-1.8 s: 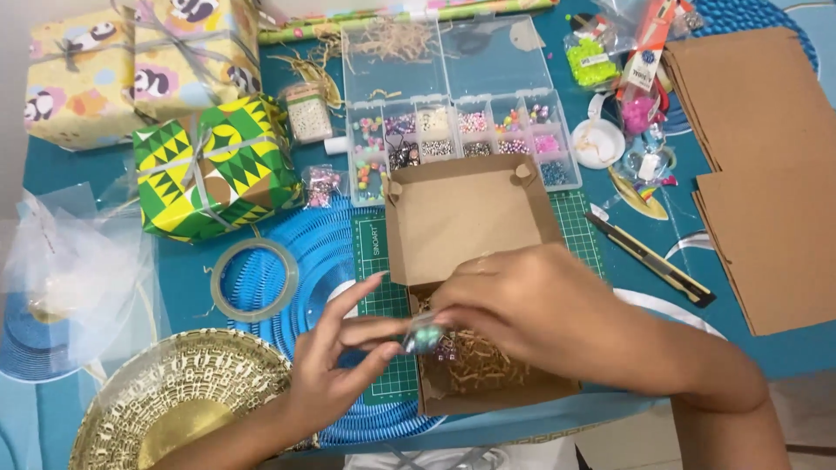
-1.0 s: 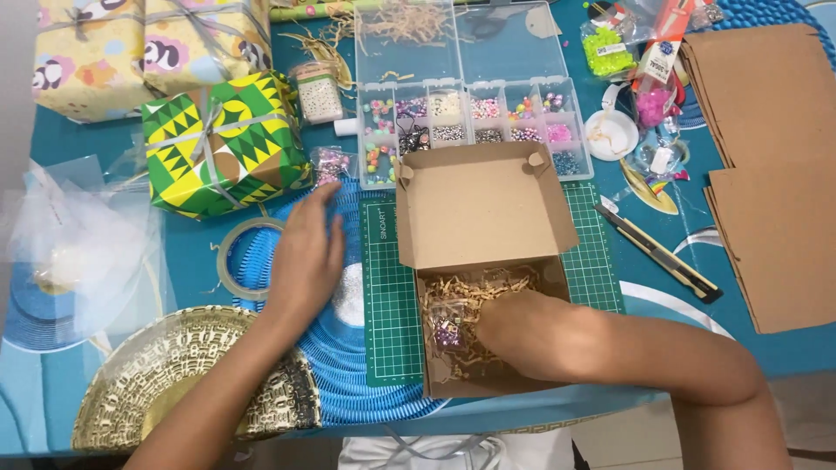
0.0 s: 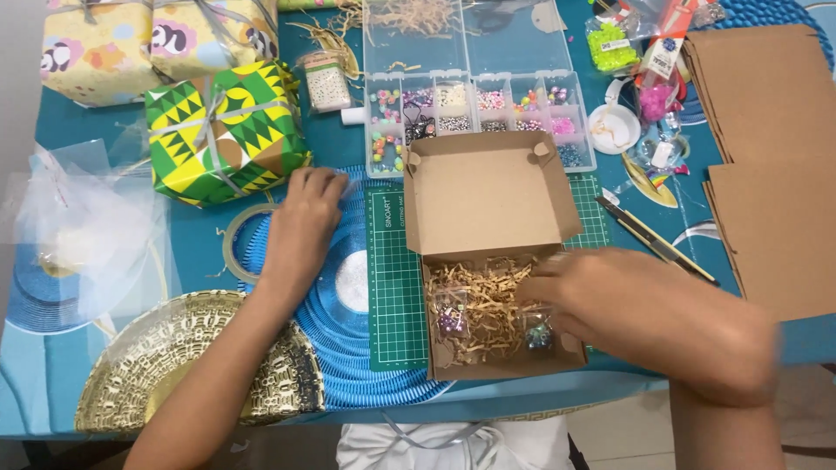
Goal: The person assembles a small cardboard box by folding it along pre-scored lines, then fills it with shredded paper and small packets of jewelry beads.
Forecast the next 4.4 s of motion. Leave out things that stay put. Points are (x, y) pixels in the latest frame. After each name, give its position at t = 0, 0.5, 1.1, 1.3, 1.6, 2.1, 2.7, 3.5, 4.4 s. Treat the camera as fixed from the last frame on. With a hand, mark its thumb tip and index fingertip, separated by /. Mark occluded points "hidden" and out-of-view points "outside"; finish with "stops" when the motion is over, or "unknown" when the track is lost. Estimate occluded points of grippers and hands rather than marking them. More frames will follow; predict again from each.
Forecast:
small brown cardboard box: (496, 258) (454, 228) (462, 220) stops
packet of pink and white beads: (347, 184) (353, 206) (406, 277) (408, 281) (414, 290) (491, 272) (497, 272) (502, 264) hidden
packet of pink and purple beads: (344, 174) (349, 192) (406, 254) (407, 254) (413, 262) (403, 262) (416, 269) stops
left hand: (330, 203)/(340, 176) (344, 201)/(346, 174) (395, 265)/(396, 235) (394, 270)/(376, 268) (394, 275)/(383, 279) (370, 260)/(361, 272) (393, 266)/(389, 274) stops
right hand: (590, 318)/(577, 339) (477, 289)/(444, 269) (445, 245)/(446, 235) (417, 281)/(427, 268) (426, 291)/(430, 255) (489, 267)/(474, 273) (501, 294)/(497, 252) (534, 270)/(500, 258) (461, 275)/(454, 252)

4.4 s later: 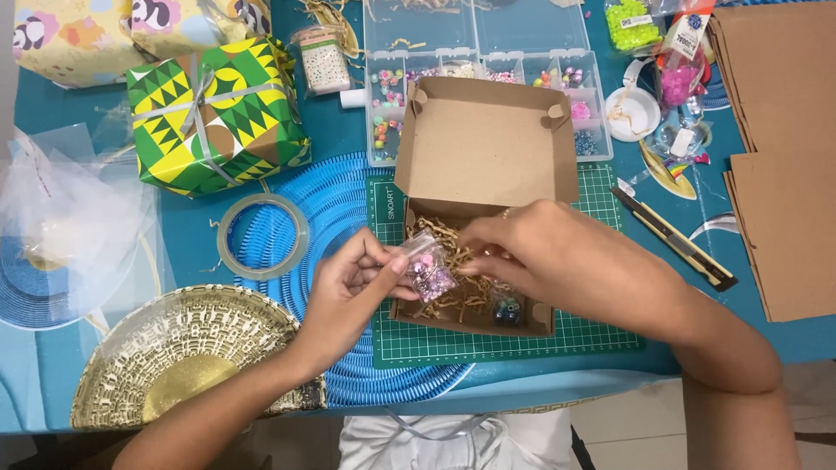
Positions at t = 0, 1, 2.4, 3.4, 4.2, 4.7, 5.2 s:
small brown cardboard box: (483, 211) (484, 214) (477, 216) (479, 217) (484, 218) (499, 276) (488, 279)
packet of pink and purple beads: (426, 266) (439, 278) (454, 274) (456, 275) (465, 283) hidden hidden
left hand: (403, 267)/(390, 276) (417, 272)/(403, 257) (418, 280)/(408, 269) (420, 279)/(411, 270) (388, 170)/(386, 137) (394, 265)/(425, 243) (420, 359)/(445, 294)
right hand: (471, 274)/(464, 248) (464, 274)/(442, 266) (498, 282)/(501, 272) (495, 281)/(497, 279) (568, 166)/(574, 132) (578, 250)/(561, 241) (549, 357)/(538, 281)

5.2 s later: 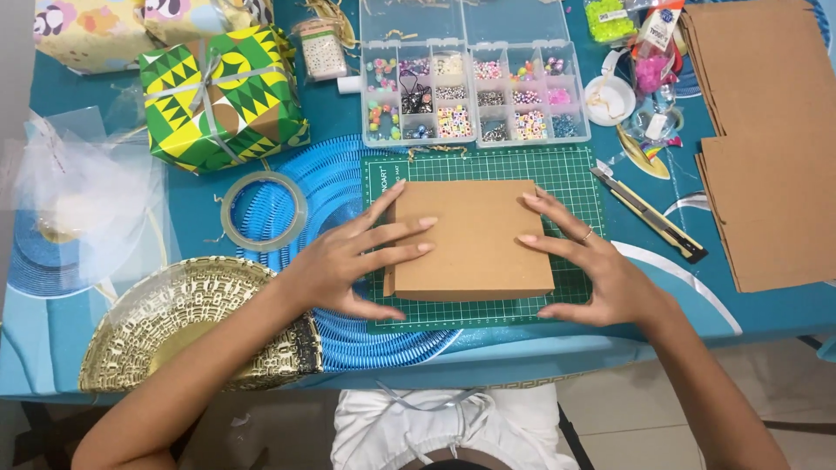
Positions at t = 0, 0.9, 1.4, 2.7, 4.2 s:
small brown cardboard box: (470, 240) (462, 230) (459, 225) (460, 211) (452, 214)
left hand: (408, 317)/(430, 253) (390, 262)/(370, 189) (405, 221)/(392, 174) (386, 206)/(380, 167) (382, 208)/(379, 166)
right hand: (528, 314)/(516, 241) (577, 262)/(564, 178) (525, 244)/(532, 189) outside outside

